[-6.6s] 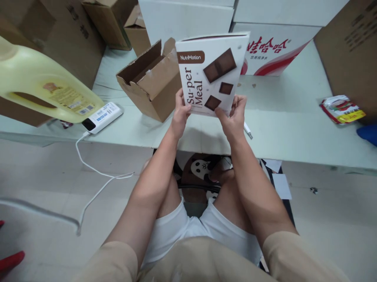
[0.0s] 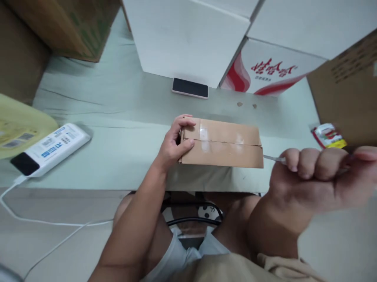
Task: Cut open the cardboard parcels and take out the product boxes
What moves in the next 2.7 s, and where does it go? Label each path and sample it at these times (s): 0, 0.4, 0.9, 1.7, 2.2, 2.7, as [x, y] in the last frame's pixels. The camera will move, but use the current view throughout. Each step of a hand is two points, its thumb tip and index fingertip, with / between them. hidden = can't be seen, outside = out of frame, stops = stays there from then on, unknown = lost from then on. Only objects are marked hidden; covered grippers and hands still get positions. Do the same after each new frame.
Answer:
white utility knife: [286, 161] [284, 158] [319, 162] [280, 177] [235, 170] [236, 169]
narrow taped cardboard parcel: [220, 144] [233, 154] [230, 158] [233, 156] stops
left hand: [195, 141]/[193, 127] [210, 156]/[203, 142] [207, 175]/[200, 152] [210, 182]/[203, 155] [210, 180]/[204, 157] [211, 179]/[205, 160]
right hand: [373, 141]/[343, 163] [339, 134]/[320, 145] [332, 150]/[324, 166] [296, 149]/[273, 184] [278, 171]/[260, 196] [276, 161]/[256, 187]

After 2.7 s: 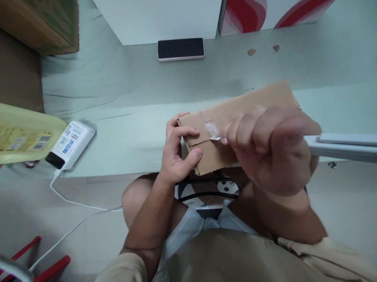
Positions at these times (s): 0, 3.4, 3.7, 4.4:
white utility knife: [219, 139] [237, 143] [218, 147] [310, 121]
narrow taped cardboard parcel: [234, 125] [227, 132] [225, 131] [228, 133]

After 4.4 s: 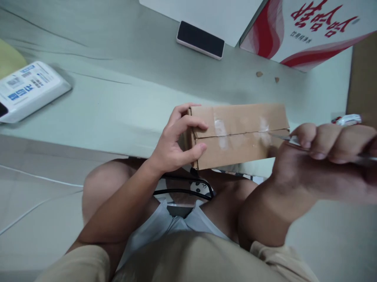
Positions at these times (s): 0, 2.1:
white utility knife: [297, 143] [271, 110]
narrow taped cardboard parcel: [237, 135] [226, 138]
left hand: [206, 150]/[206, 130] [173, 125]/[189, 128]
right hand: outside/[352, 160] [284, 124]/[266, 132]

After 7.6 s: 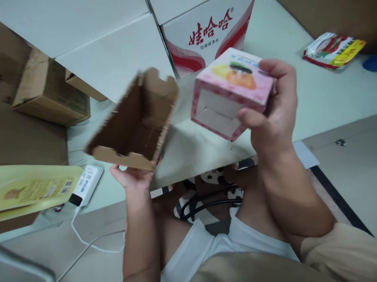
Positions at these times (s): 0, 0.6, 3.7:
narrow taped cardboard parcel: [135, 121] [102, 131] [102, 131]
pink cartoon product box: [233, 92] [195, 128] [262, 20]
left hand: [116, 158]/[130, 149] [105, 169]/[101, 171] [184, 159]/[179, 147]
right hand: [231, 116]/[249, 73] [195, 140]/[201, 116] [240, 72]/[246, 62]

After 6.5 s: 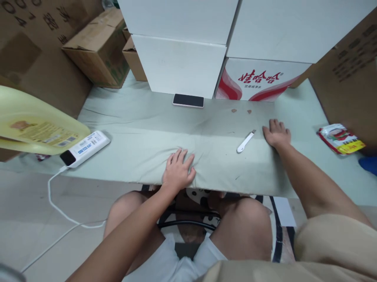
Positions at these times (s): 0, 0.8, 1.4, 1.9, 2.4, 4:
larger cardboard parcel with green print: [100, 51] [100, 51] [104, 51] [99, 67] [130, 91] [197, 147]
left hand: [192, 167]/[193, 155] [151, 123]/[156, 121] [104, 65]/[79, 45] [112, 73]/[78, 58] [140, 122]/[116, 109] [169, 144]/[173, 138]
right hand: [265, 124]/[271, 119] [253, 162]/[259, 156] unknown

